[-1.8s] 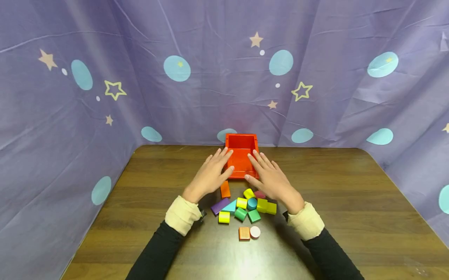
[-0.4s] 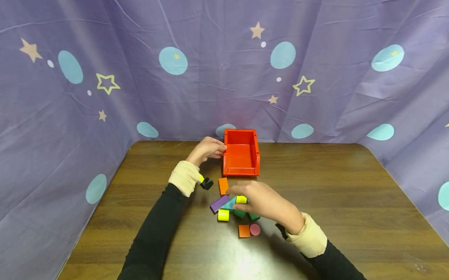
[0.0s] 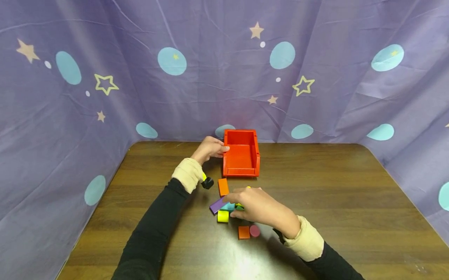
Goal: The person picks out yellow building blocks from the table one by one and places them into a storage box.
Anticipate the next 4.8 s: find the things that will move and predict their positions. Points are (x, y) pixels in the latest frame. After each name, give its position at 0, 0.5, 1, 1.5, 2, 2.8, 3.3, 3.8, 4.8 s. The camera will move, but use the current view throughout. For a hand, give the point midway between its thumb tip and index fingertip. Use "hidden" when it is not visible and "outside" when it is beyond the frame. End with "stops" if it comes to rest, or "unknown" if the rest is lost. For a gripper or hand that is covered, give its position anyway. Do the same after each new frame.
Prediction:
yellow cylinder block: (223, 216) (223, 216) (221, 218) (221, 223) (221, 230) (221, 229) (224, 220) (235, 200) (248, 131)
right hand: (222, 211) (219, 218) (217, 223) (218, 225) (217, 233) (215, 231) (218, 223) (227, 204) (240, 135)

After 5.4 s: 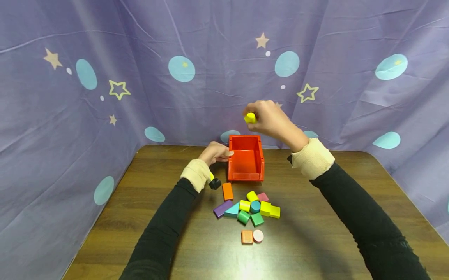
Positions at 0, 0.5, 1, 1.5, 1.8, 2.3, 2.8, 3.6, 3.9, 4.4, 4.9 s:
yellow cylinder block: (250, 118) (247, 114) (247, 119) (243, 131) (241, 136) (238, 140) (238, 146) (238, 153) stops
right hand: (243, 121) (239, 115) (239, 119) (236, 132) (234, 135) (231, 140) (232, 144) (233, 150) (231, 152) stops

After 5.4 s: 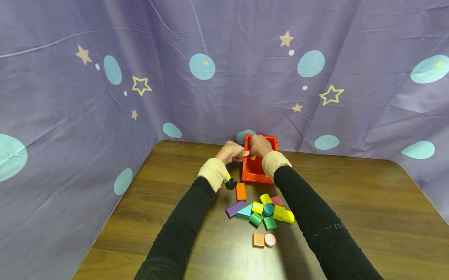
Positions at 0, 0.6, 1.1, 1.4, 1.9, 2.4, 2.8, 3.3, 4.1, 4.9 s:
right hand: (246, 155) (248, 154) (250, 150) (250, 144) (253, 137) (254, 151) (257, 164) (265, 183) (270, 209) (273, 215)

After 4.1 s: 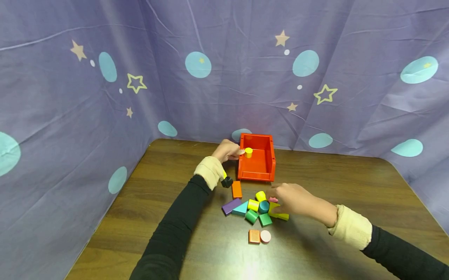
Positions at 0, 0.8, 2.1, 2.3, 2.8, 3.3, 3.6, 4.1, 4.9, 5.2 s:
yellow cube block: (274, 209) (274, 209) (273, 209) (273, 209) (273, 208) (274, 209) (274, 208) (276, 207) (284, 181) (283, 167)
right hand: (265, 206) (269, 212) (266, 212) (266, 212) (266, 211) (267, 212) (268, 211) (268, 209) (276, 183) (274, 170)

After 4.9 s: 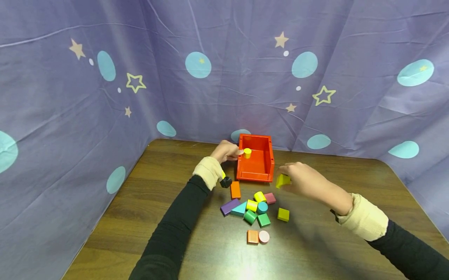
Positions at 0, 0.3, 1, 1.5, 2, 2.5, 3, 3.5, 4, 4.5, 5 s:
yellow cube block: (283, 181) (282, 167) (266, 148) (262, 143) (256, 143) (252, 143) (250, 149) (250, 154) (248, 158) (247, 160) (247, 162)
right hand: (275, 183) (273, 170) (259, 150) (255, 145) (249, 146) (245, 144) (245, 150) (244, 154) (243, 157) (242, 159) (240, 161)

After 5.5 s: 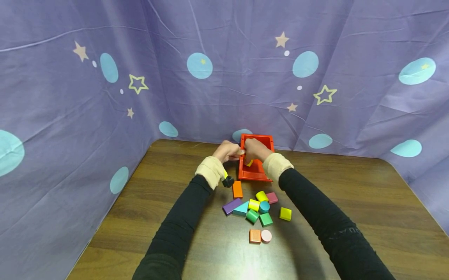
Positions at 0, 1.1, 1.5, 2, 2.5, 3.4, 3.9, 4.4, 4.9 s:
right hand: (242, 161) (241, 161) (241, 162) (241, 162) (243, 160) (241, 158) (246, 154) (246, 149) (242, 152)

